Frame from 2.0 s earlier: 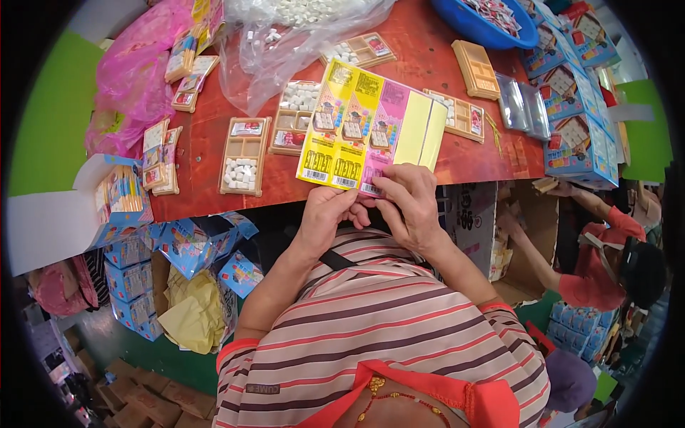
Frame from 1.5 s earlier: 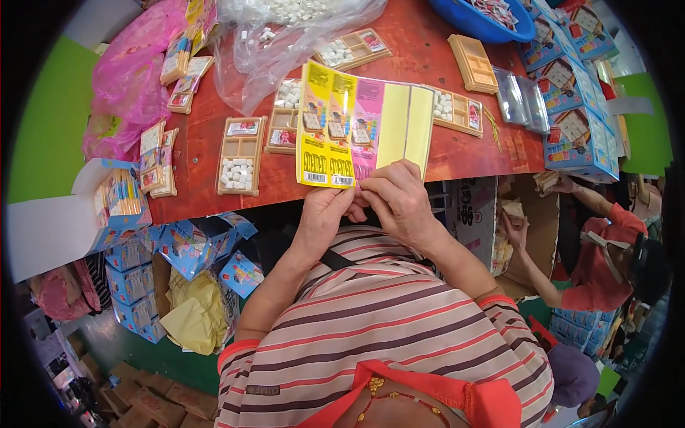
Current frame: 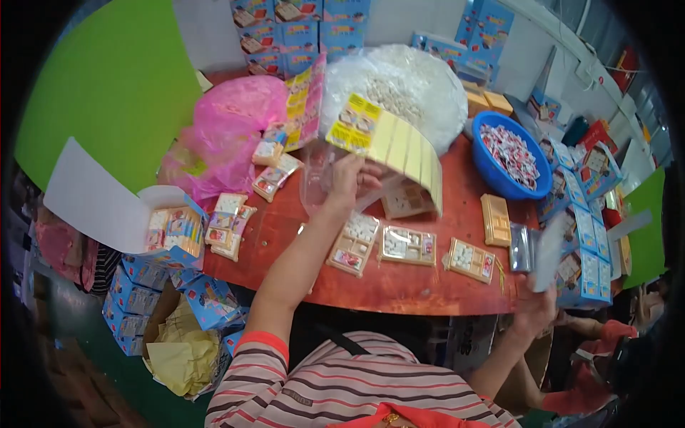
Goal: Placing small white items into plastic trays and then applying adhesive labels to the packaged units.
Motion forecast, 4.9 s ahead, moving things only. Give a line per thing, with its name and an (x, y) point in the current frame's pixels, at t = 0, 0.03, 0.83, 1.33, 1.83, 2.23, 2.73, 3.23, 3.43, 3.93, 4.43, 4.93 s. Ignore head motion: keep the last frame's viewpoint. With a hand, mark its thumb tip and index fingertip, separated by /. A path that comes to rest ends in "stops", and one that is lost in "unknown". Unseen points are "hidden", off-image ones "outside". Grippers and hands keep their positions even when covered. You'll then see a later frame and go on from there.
pink label strip: (549, 251) (535, 254) (363, 303) (354, 317) (356, 300) (361, 297) (368, 294) (344, 269) (321, 258) (319, 252) (311, 258) (310, 260)
tan plastic tray of white pieces: (307, 253) (307, 253) (307, 253) (307, 253) (307, 253) (307, 253) (307, 253) (311, 260) (318, 263) (313, 267) stops
left hand: (367, 161)/(375, 162) (366, 157)/(372, 157) (362, 283)/(376, 285) (359, 300)/(370, 305) (350, 311)/(361, 312) (346, 321)/(345, 321) (317, 282)/(307, 254) (323, 289)/(306, 262) (327, 286)/(309, 263) (323, 296)/(309, 276) stops
right hand: (547, 289)/(546, 272) (539, 287)/(538, 271) (393, 279)/(383, 268) (356, 289)/(352, 271) (387, 268)/(393, 240) (363, 319)/(353, 302) (395, 298)/(396, 293) (358, 273)/(355, 276) (333, 259)/(329, 263) (331, 253)/(331, 257) (321, 256)/(326, 258) (321, 257)/(324, 253)

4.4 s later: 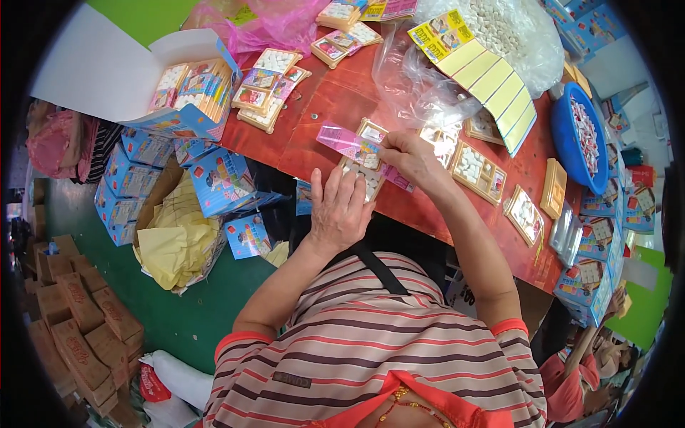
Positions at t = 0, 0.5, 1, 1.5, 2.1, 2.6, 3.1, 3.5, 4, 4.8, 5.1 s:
pink label strip: (364, 152) (360, 154) (345, 146) (360, 161) (369, 181) (379, 199) (385, 201) (394, 226) (391, 227) (391, 288) (385, 287)
tan plastic tray of white pieces: (365, 160) (364, 160) (367, 156) (366, 163) (380, 184) (381, 194) (386, 197) (391, 219) (380, 219) (368, 286) (361, 281)
left hand: (369, 205)/(361, 178) (369, 205)/(361, 178) (371, 200)/(361, 189) (368, 205)/(358, 187) (382, 234)/(374, 217) (379, 241)/(370, 225) (373, 224)/(373, 194) (379, 221)/(385, 201) (374, 226)/(379, 200) (381, 275)/(381, 279) (382, 273)/(377, 277)
right hand: (380, 153)/(383, 157) (378, 155)/(381, 151) (379, 152)/(386, 152) (391, 153)/(393, 137) (395, 208)/(390, 187) (393, 173)/(403, 166) (400, 182)/(391, 168) (400, 198)/(391, 181) (443, 228)/(438, 203) (398, 283)/(400, 279) (390, 283)/(390, 272)

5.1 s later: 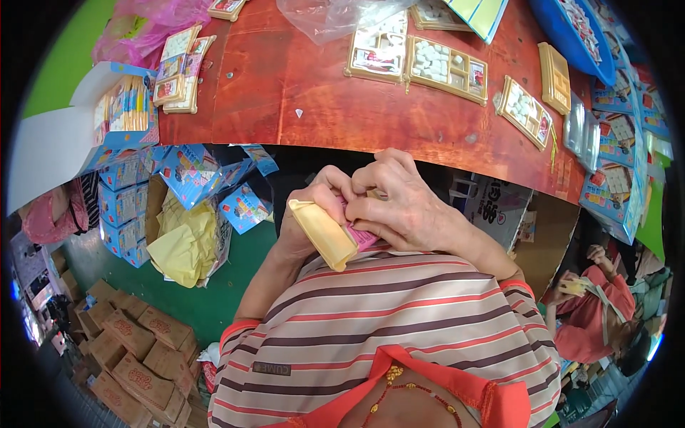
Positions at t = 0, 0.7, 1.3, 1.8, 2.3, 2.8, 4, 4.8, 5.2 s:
pink label strip: (359, 233) (393, 187) (263, 48) (251, 47) stops
tan plastic tray of white pieces: (324, 233) (356, 170) (269, 58) (254, 55) stops
tan plastic tray of white pieces: (378, 46) (378, 46) (378, 46) (378, 46) (376, 37) (350, 88) (339, 90) stops
blue label strip: (260, 159) (260, 159) (260, 159) (260, 159) (260, 159) hidden (275, 199) (308, 132) (342, 124)
left hand: (341, 221)/(340, 225) (351, 185)/(359, 166) (227, 165)/(217, 140) (259, 180)/(251, 164) (367, 55)/(377, 31) (276, 91)/(273, 69) (263, 185)/(267, 185) (273, 137)/(276, 131) (319, 140)/(329, 116)
right hand: (360, 228)/(352, 216) (373, 192)/(365, 168) (264, 56)/(258, 46) (332, 127)/(310, 107) (376, 89)/(380, 58) (377, 131)/(368, 102) (289, 177)/(275, 151) (322, 145)/(316, 133) (342, 132)/(339, 127)

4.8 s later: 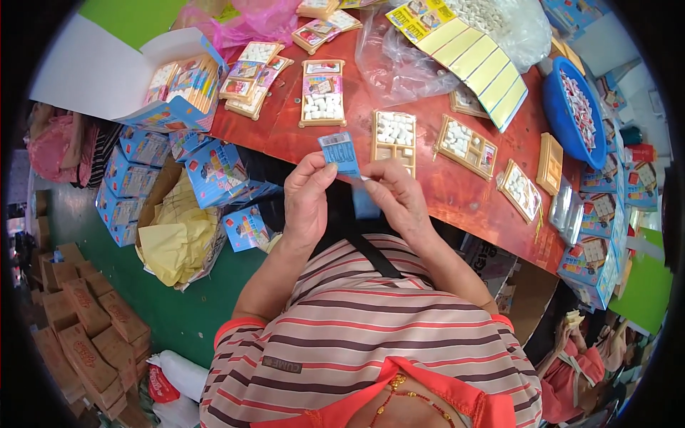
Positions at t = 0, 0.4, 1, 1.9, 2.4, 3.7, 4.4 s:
tan plastic tray of white pieces: (394, 144) (394, 144) (394, 144) (390, 150) (383, 146) stops
blue label strip: (349, 173) (382, 174) (425, 178) (458, 212) (432, 170) (364, 142) (355, 139)
left hand: (328, 167)/(332, 163) (366, 181)/(376, 164) (384, 204)/(388, 198) (388, 192)/(380, 141) (377, 185)/(369, 145) (374, 190)/(366, 164) (376, 187)/(367, 167)
right hand: (364, 186)/(360, 175) (389, 178)/(386, 174) (460, 181)/(490, 145) (477, 224)/(479, 220) (449, 181)/(440, 181) (378, 140)/(382, 148) (376, 140)/(382, 151)

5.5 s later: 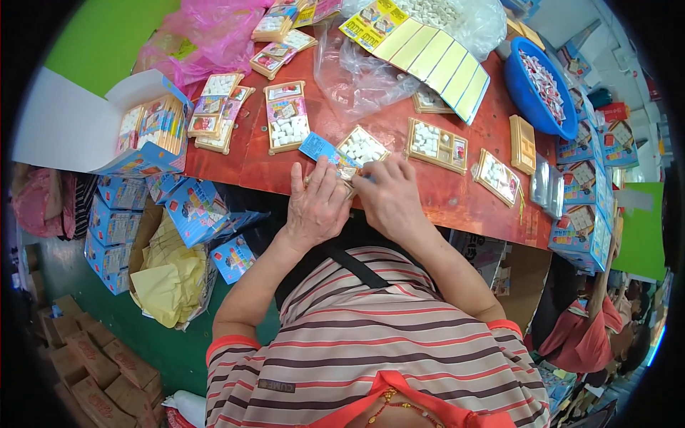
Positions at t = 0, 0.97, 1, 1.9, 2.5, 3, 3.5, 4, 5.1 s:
tan plastic tray of white pieces: (354, 160) (347, 183) (346, 183) (345, 183) (335, 187) (337, 187) (345, 184) (346, 183) (355, 213)
blue label strip: (337, 160) (347, 190) (346, 190) (347, 188) (325, 171) (324, 169) (345, 188) (344, 189) (368, 228)
left hand: (346, 200)/(338, 181) (348, 224)/(337, 201) (348, 224)/(337, 201) (322, 194)/(327, 181) (288, 167)/(299, 142) (291, 147)/(296, 125) (340, 212)/(333, 186) (339, 215)/(334, 188) (346, 223)/(351, 210)
right hand: (366, 191)/(358, 175) (359, 162)/(355, 152) (359, 163)/(355, 153) (367, 160)/(366, 135) (333, 180)/(330, 148) (332, 179)/(331, 148) (354, 153)/(352, 128) (364, 160)/(365, 154) (360, 198)/(349, 188)

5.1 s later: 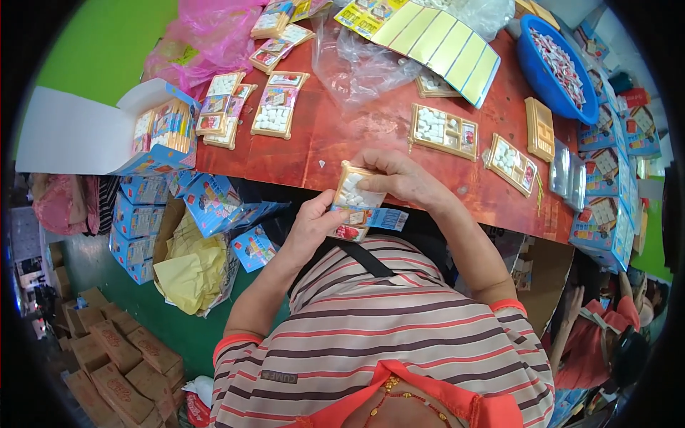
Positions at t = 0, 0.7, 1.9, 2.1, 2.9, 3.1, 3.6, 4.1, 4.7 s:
tan plastic tray of white pieces: (356, 202) (343, 195) (329, 267) (328, 270) (339, 262) (338, 280) (346, 283) (350, 272) (349, 245)
blue label strip: (369, 217) (361, 211) (363, 252) (362, 252) (361, 246) (370, 265) (374, 269) (368, 262) (368, 235)
left hand: (348, 213)/(355, 199) (335, 209)/(339, 185) (364, 262)/(355, 253) (364, 266)/(355, 258) (358, 265)/(345, 258) (367, 275)/(352, 272) (372, 283)/(370, 268) (365, 270)/(361, 261) (370, 236)/(350, 193)
right hand: (359, 187)/(349, 177) (395, 203)/(397, 204) (364, 258)/(369, 250) (362, 257)/(367, 245) (389, 287)/(390, 274) (378, 268)/(383, 259) (379, 269)/(382, 261) (380, 255)/(373, 219) (369, 238)/(381, 178)

